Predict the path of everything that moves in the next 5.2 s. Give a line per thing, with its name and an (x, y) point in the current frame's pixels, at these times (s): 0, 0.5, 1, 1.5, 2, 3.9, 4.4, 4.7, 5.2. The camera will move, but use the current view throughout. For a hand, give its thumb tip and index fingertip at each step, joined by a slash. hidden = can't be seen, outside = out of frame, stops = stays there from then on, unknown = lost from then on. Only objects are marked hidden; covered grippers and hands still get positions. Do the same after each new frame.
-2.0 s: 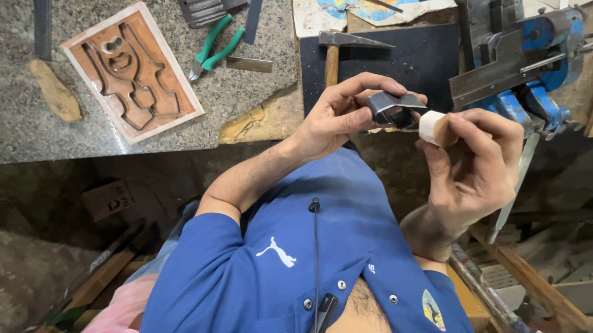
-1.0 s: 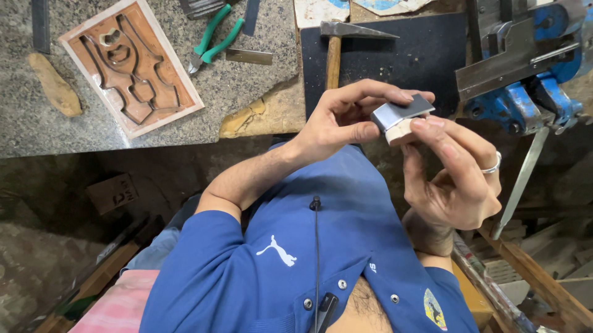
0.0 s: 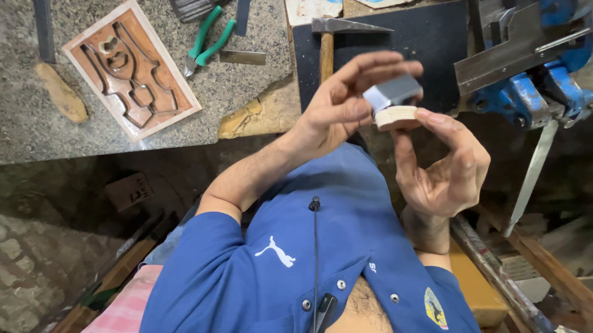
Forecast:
bent steel strip: (394, 93) (383, 45) (425, 23) (432, 81) (432, 42) hidden hidden hidden (423, 49)
small curved wooden template: (400, 117) (391, 78) (391, 78) (391, 78) (391, 78) (391, 78) (391, 78) (391, 78) (394, 73)
long steel bender lever: (532, 176) (532, 176) (473, 185) (505, 190) (505, 190) (441, 222) (441, 214) (445, 201) (531, 178)
left hand: (361, 106)/(389, 65) (364, 74)/(378, 26) (404, 56)/outside (411, 110)/(434, 63) (409, 56)/(421, 36) unknown
right hand: (403, 133)/(460, 130) (380, 102)/(401, 82) (464, 204)/(479, 204) (417, 96)/(447, 74) (456, 93)/(499, 71) (444, 262)/(457, 261) (446, 251)/(457, 256) (440, 232)/(455, 235) (456, 107)/(486, 86)

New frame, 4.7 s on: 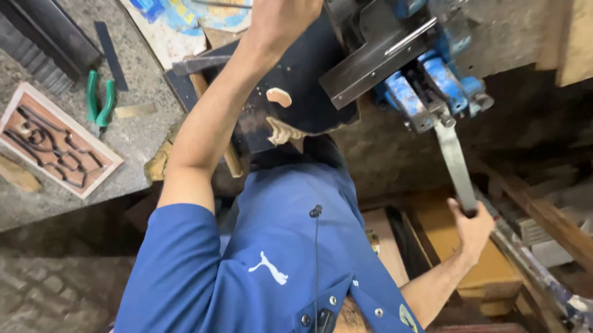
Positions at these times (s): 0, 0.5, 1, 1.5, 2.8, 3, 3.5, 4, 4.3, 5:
bent steel strip: hidden (341, 40) (314, 51) (304, 51) (326, 71) (321, 68) (329, 65) (333, 67) (336, 81) (333, 85)
small curved wooden template: (279, 97) (313, 73) (340, 54) (376, 38) (302, 113) (305, 101) (329, 94) (318, 102) (309, 126) (312, 125)
right hand: (455, 200)/(473, 201) (400, 89)/(422, 62) (350, 60)/(356, 37) (389, 43)/(388, 21) (324, 91)/(321, 89) (330, 91)/(326, 76) (346, 80)/(358, 56) (337, 90)/(343, 82) (331, 106)/(331, 108) (320, 127)/(349, 87)

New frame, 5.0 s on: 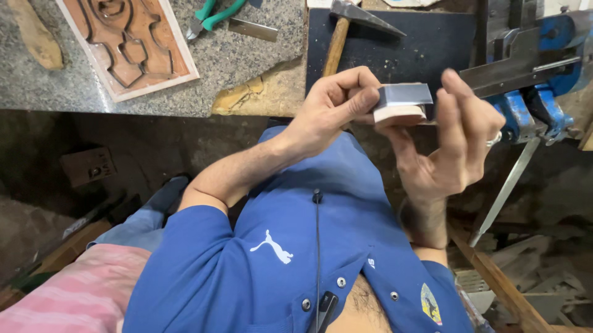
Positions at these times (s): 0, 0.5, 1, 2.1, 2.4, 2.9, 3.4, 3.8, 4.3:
bent steel strip: (404, 94) (407, 86) (398, 97) (402, 82) (398, 87) (382, 50) (398, 73) (391, 107) (428, 71)
small curved wooden template: (399, 116) (418, 102) (414, 115) (416, 93) (416, 97) (397, 73) (401, 73) (405, 72) (411, 71)
left hand: (371, 96)/(381, 100) (383, 104)/(397, 98) (379, 113)/(388, 111) (382, 93)/(388, 91) (378, 96)/(385, 95) (359, 71)/(365, 63) (377, 96)/(378, 83) (387, 116)/(407, 95) (409, 91)/(420, 72)
right hand: (381, 125)/(435, 97) (392, 116)/(443, 91) (379, 130)/(442, 104) (384, 105)/(427, 113) (377, 110)/(418, 123) (375, 84)/(397, 73) (395, 101)/(400, 87) (402, 108)/(407, 113) (466, 143)/(483, 132)

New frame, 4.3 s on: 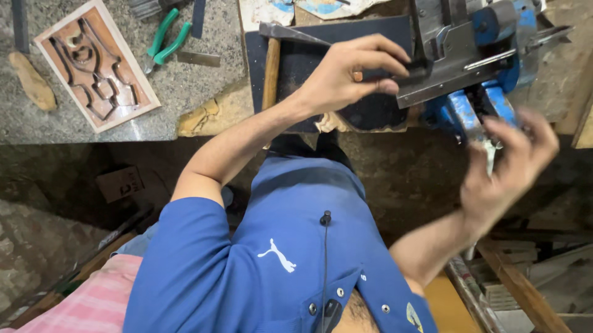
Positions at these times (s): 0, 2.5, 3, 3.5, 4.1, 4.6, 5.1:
bent steel strip: (413, 72) hidden hidden outside (394, 86) (352, 44) (358, 54)
small curved wooden template: (357, 75) (357, 75) (357, 75) (357, 75) (388, 73) (402, 72) (333, 89)
long steel bender lever: (487, 165) (443, 230) (448, 222) (462, 191) (431, 205) stops
right hand: (468, 144)/(488, 130) (436, 266)/(447, 273) (439, 256)/(450, 267) (445, 223)/(465, 221) (379, 91)/(391, 82) (431, 72)/(422, 49) (412, 74)/(419, 56)

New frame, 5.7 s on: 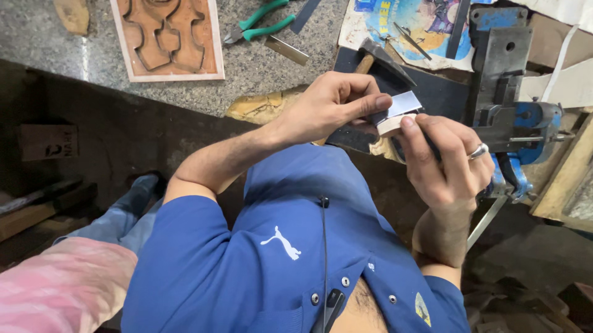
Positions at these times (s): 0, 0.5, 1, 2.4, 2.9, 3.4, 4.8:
bent steel strip: (397, 106) (397, 117) (381, 117) (384, 94) (390, 94) (390, 104) (398, 137)
small curved wooden template: (396, 125) (396, 133) (382, 132) (395, 104) (405, 108) (408, 120) (444, 155)
left hand: (384, 98)/(379, 117) (391, 109)/(377, 125) (373, 115)/(372, 121) (376, 95)/(377, 95) (380, 99)/(384, 101) (380, 112)/(385, 115) (366, 146)/(387, 148)
right hand: (405, 119)/(406, 116) (400, 135)/(404, 127) (389, 130)/(388, 126) (379, 114)/(404, 97) (372, 120)/(416, 97) (377, 126)/(413, 106) (400, 164)/(411, 134)

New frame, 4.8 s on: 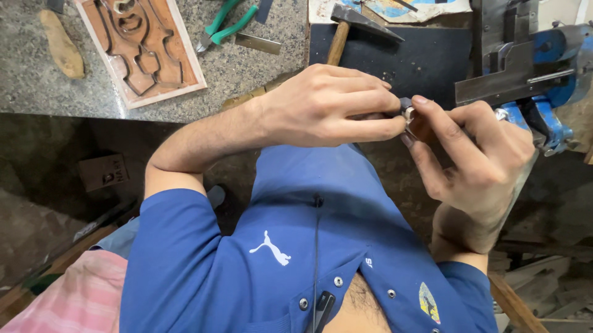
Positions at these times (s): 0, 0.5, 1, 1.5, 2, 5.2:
bent steel strip: (403, 105) (393, 102) (374, 97) (398, 41) (446, 20) hidden
small curved wooden template: (414, 122) (407, 116) (430, 101) (398, 86) stops
long steel bender lever: (519, 188) (519, 188) (519, 188) (519, 188) (456, 213) (454, 214)
left hand: (371, 121)/(393, 120) (363, 117)/(390, 112) (356, 106)/(367, 98) (394, 46)/(398, 35) (435, 26)/(440, 13) unknown
right hand: (415, 133)/(418, 98) (407, 127)/(407, 98) (415, 112)/(433, 91) (410, 121)/(435, 104) (428, 240)/(441, 253) (433, 254)/(444, 264)

